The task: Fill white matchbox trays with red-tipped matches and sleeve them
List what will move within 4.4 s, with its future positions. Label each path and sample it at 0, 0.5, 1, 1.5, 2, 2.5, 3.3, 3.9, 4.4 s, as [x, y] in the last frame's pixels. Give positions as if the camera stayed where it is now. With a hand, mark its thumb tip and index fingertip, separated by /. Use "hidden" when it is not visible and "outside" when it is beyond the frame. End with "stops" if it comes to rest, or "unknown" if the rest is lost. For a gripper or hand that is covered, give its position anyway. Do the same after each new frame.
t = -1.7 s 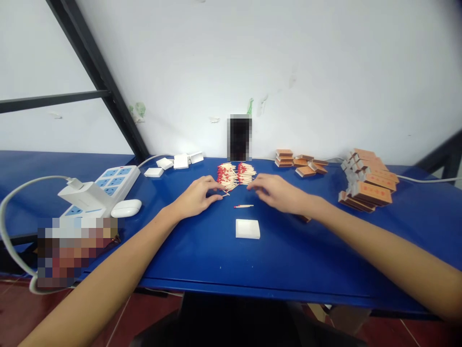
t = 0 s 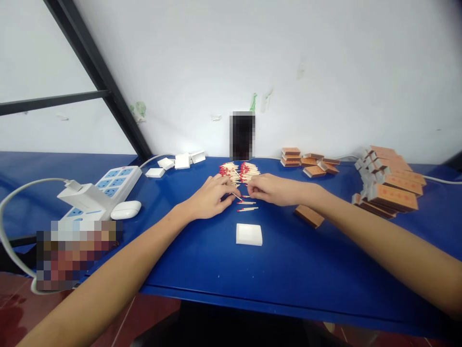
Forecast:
red-tipped match: [247, 197] [244, 203] [247, 208] [247, 208] hidden hidden hidden hidden hidden
red-tipped match: hidden hidden [232, 197] [234, 190] [234, 189] [247, 198] [255, 221] stops
red-tipped match: hidden hidden [251, 187] [248, 189] [247, 207] [250, 208] [250, 208] hidden hidden
red-tipped match: hidden hidden hidden hidden hidden [250, 186] [249, 194] [256, 207] [256, 207]
red-tipped match: hidden hidden hidden hidden hidden hidden [236, 191] [240, 192] [247, 204]
left hand: [239, 197]/[241, 200] [224, 200]/[229, 201] [226, 198]/[228, 200] [235, 193]/[237, 192] [228, 190]/[230, 191] [240, 197]/[241, 201] [230, 187]/[230, 187] [234, 190]/[234, 193] [232, 190]/[235, 188]
right hand: [254, 195]/[255, 199] [250, 201]/[250, 206] [260, 185]/[261, 187] [252, 187]/[250, 189] [250, 202]/[251, 207] [255, 187]/[258, 190] [258, 194]/[259, 198] [255, 183]/[255, 185] [255, 186]/[255, 189]

